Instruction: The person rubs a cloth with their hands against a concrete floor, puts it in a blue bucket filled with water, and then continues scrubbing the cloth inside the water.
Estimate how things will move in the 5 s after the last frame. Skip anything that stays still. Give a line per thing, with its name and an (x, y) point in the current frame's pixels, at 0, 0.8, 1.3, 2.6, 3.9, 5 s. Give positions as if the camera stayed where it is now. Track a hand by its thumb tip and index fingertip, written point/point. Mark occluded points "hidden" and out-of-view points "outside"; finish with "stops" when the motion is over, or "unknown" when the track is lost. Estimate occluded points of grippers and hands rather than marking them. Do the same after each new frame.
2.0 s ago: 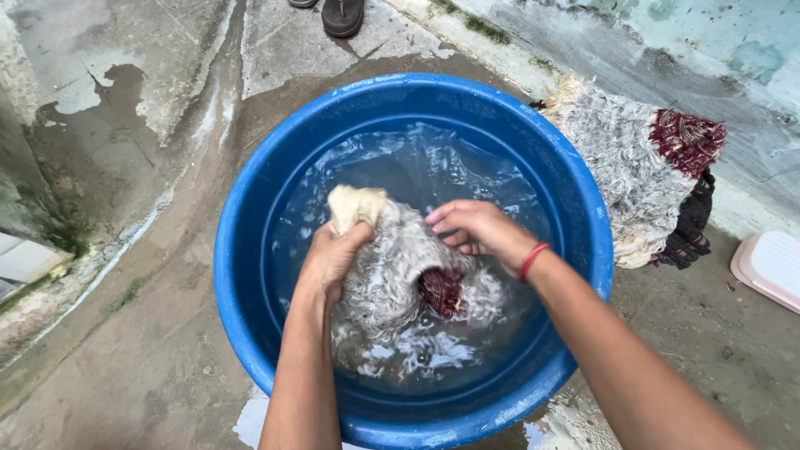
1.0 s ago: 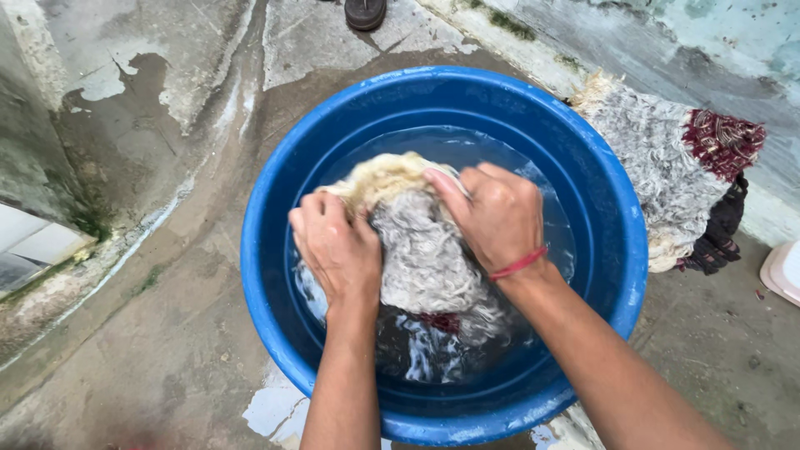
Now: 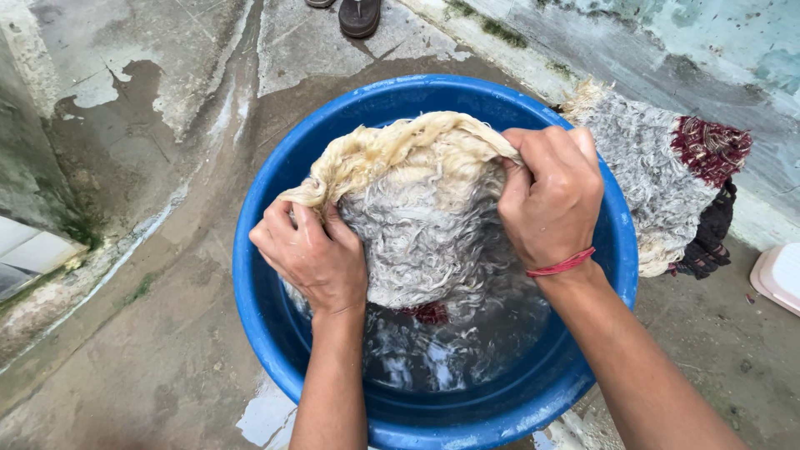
wet shaggy cream and grey mat with maroon patch: (415, 225) (412, 229) (405, 245) (417, 233) (430, 262) (431, 267)
left hand: (330, 207)/(310, 193) (374, 241)/(334, 197) (390, 275)/(331, 229) (389, 277)/(387, 264) (342, 234)/(330, 204) (375, 276)/(362, 251)
right hand: (513, 153)/(509, 142) (428, 272)/(464, 169) (465, 237)/(447, 180) (459, 289)/(428, 221) (475, 270)/(464, 222) (492, 287)/(481, 252)

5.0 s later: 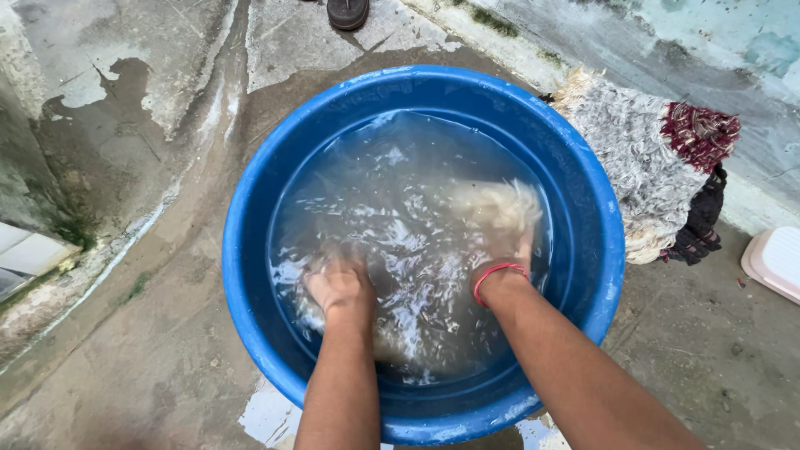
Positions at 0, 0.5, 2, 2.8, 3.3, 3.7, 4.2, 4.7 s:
wet shaggy cream and grey mat with maroon patch: (419, 262) (414, 260) (411, 265) (402, 272) (406, 261) (417, 257) (407, 251) (409, 252)
left hand: (361, 273)/(349, 248) (375, 283)/(370, 264) (420, 335)/(402, 301) (348, 227)/(364, 211) (384, 287)/(369, 264) (390, 302)/(387, 296) (344, 222)/(344, 201) (387, 288)/(381, 284)
right hand: (480, 281)/(469, 246) (456, 264)/(436, 212) (458, 273)/(458, 267) (381, 289)/(404, 220) (424, 300)/(416, 274) (443, 318)/(423, 300) (438, 222)/(437, 206) (435, 314)/(434, 296)

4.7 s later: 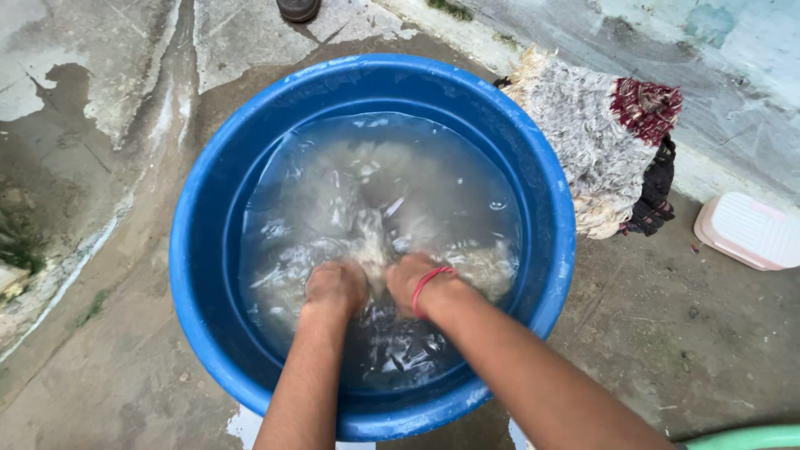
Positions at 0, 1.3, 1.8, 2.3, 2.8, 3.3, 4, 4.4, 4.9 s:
wet shaggy cream and grey mat with maroon patch: (375, 244) (378, 246) (358, 264) (379, 274) (375, 274) (370, 265) (376, 269) (372, 288) (365, 263)
left hand: (353, 281)/(349, 277) (357, 286)/(348, 284) (300, 226)/(303, 217) (379, 267)/(360, 238) (375, 287)/(358, 282) (331, 232)/(324, 192) (365, 295)/(361, 284) (359, 273)/(359, 265) (326, 219)/(317, 223)
right hand: (404, 303)/(403, 285) (407, 285)/(402, 278) (387, 222)/(395, 204) (397, 269)/(404, 233) (406, 279)/(407, 273) (398, 210)/(393, 191) (404, 308)/(416, 290) (401, 290)/(412, 268) (406, 227)/(388, 205)

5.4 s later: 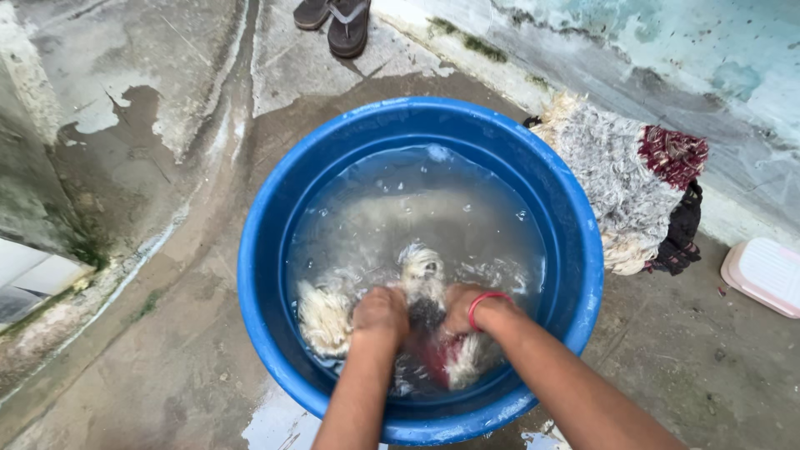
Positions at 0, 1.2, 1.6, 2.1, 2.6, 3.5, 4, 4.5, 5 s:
wet shaggy cream and grey mat with maroon patch: (412, 294) (330, 189) (340, 218) (336, 200) (259, 158) (293, 142) (334, 108) (318, 134) (307, 141)
left hand: (399, 315)/(390, 299) (279, 52)/(244, 68) outside outside outside outside (268, 147)/(296, 126) (297, 199)/(289, 197) (287, 212)/(311, 189)
right hand: (434, 342)/(458, 318) (358, 49)/outside (301, 30)/(262, 0) (249, 78)/(268, 11) (352, 259)/(343, 224) (324, 143)/(343, 62) (298, 88)/(368, 3) (260, 137)/(337, 53) (275, 135)/(337, 65)

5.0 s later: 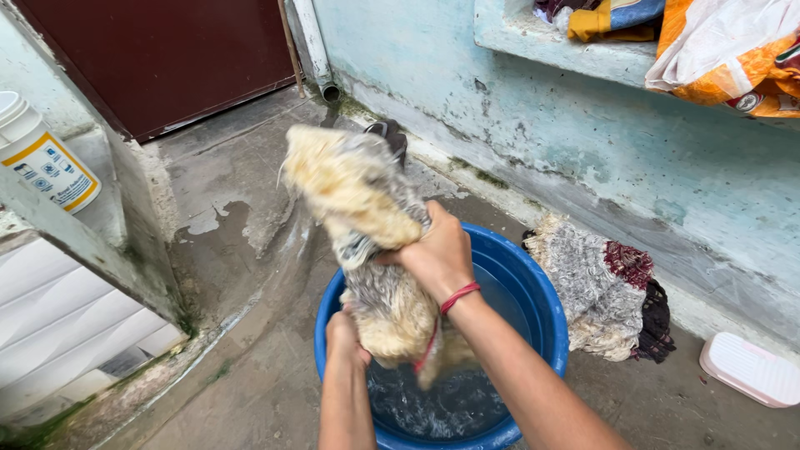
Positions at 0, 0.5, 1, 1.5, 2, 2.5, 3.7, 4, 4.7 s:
wet shaggy cream and grey mat with maroon patch: (378, 256) (389, 259) (398, 259) (402, 231) (394, 239) (374, 234) outside outside outside
left hand: (352, 300)/(368, 285) (364, 294)/(372, 283) (364, 344)/(377, 327) (332, 308)/(392, 308) (330, 305)/(376, 301) (303, 303)/(344, 290) outside outside outside
right hand: (375, 257)/(405, 225) (393, 259)/(412, 224) (403, 251)/(416, 217) (407, 208)/(409, 173) (399, 210)/(393, 198) (373, 203)/(367, 192) outside outside outside

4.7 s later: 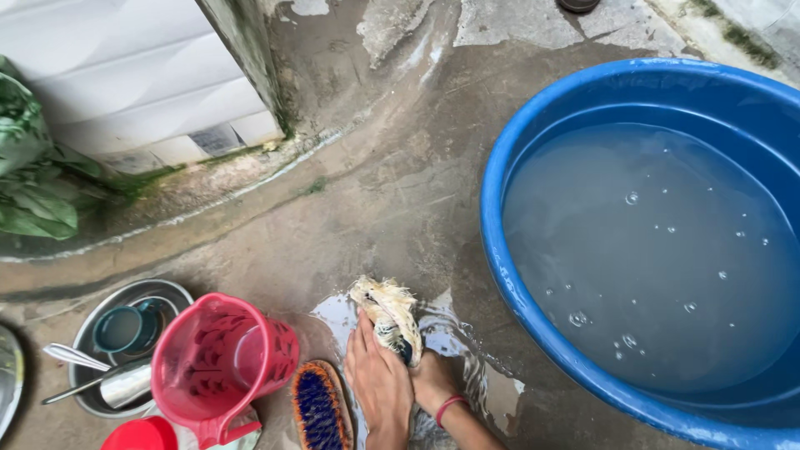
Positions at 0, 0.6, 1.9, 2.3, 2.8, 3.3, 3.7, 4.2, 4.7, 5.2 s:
wet shaggy cream and grey mat with maroon patch: (398, 356) (404, 372) (395, 370) (396, 369) (409, 324) (409, 324) hidden hidden hidden hidden
left hand: (384, 343)/(361, 310) (381, 344)/(353, 306) (377, 338)/(349, 306) (365, 329)/(340, 303) (570, 190)/(582, 159) outside outside outside outside outside
right hand: (394, 362)/(402, 357) (391, 357)/(407, 349) (391, 349)/(411, 312) (397, 345)/(405, 327) (593, 223)/(584, 217) outside outside outside outside outside

